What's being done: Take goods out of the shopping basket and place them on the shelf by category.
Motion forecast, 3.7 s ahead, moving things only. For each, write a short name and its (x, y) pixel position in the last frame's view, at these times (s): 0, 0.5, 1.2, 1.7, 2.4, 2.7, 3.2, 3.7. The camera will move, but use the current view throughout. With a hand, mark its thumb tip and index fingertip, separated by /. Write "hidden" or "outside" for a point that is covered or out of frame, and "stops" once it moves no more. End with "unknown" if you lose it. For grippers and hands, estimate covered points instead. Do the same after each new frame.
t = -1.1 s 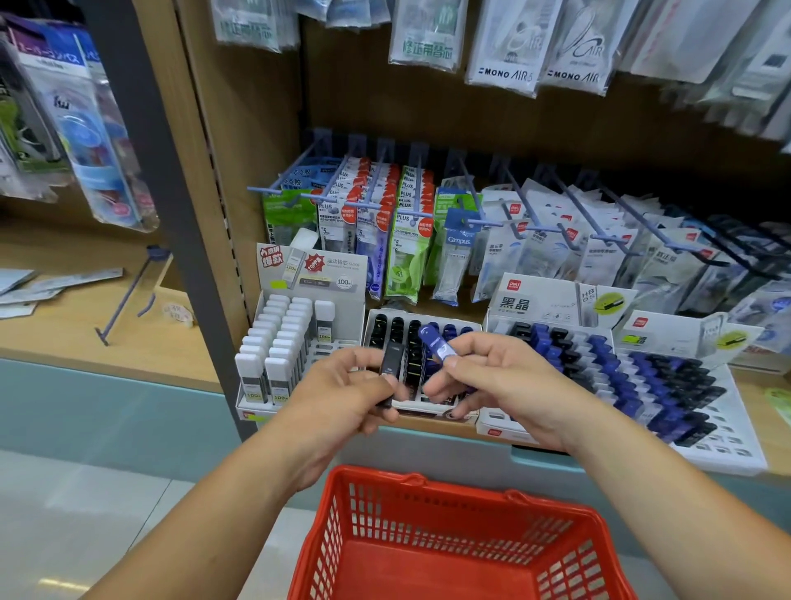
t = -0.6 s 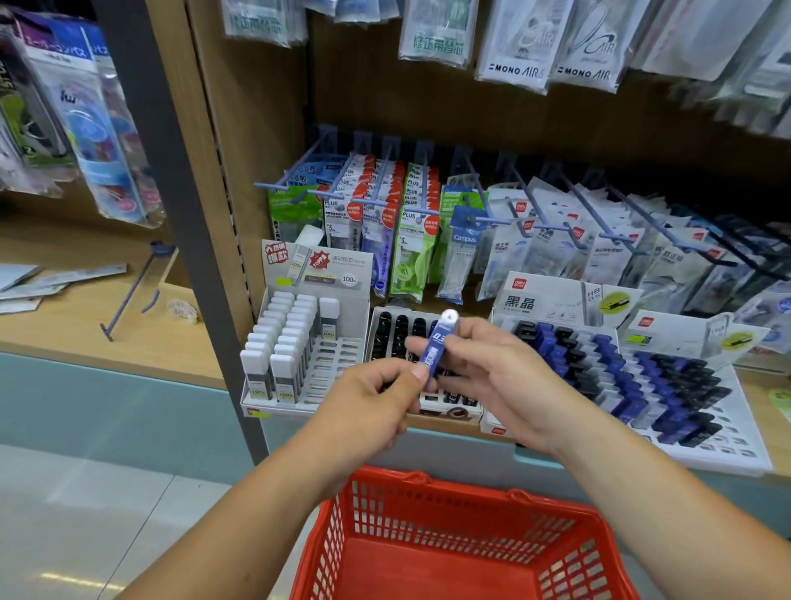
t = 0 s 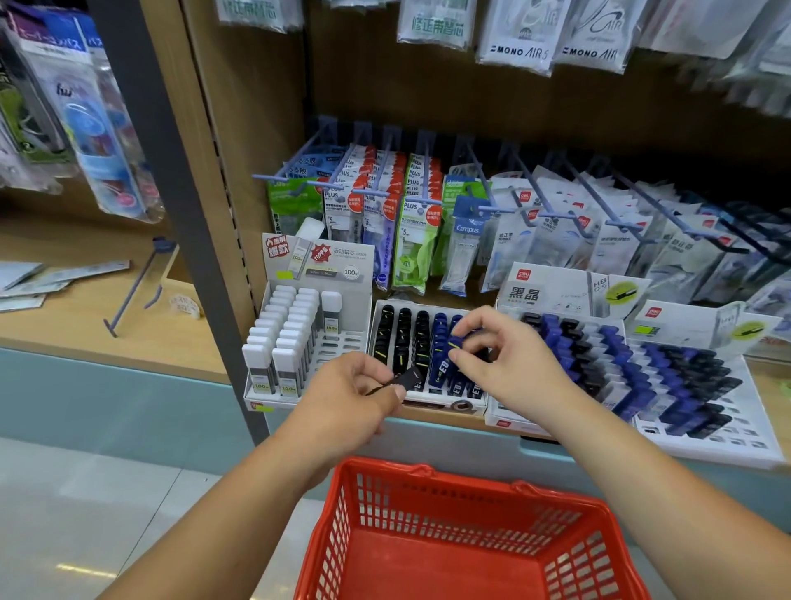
black pencil lead case: (400, 381) (392, 381) (511, 403) (763, 445) (757, 392) (748, 397) (736, 396) (736, 396)
left hand: (398, 383)/(392, 377) (378, 389)/(387, 372) (497, 384)/(505, 359) (658, 447)/(669, 437) (668, 443)/(652, 379) (685, 446)/(662, 372) (679, 437)/(666, 355) (676, 433)/(660, 362)
right hand: (452, 354)/(458, 342) (447, 366)/(451, 359) (511, 406)/(505, 378) (771, 435)/(770, 417) (757, 386)/(771, 377) (752, 391)/(757, 383) (740, 388)/(752, 372) (741, 390)/(734, 365)

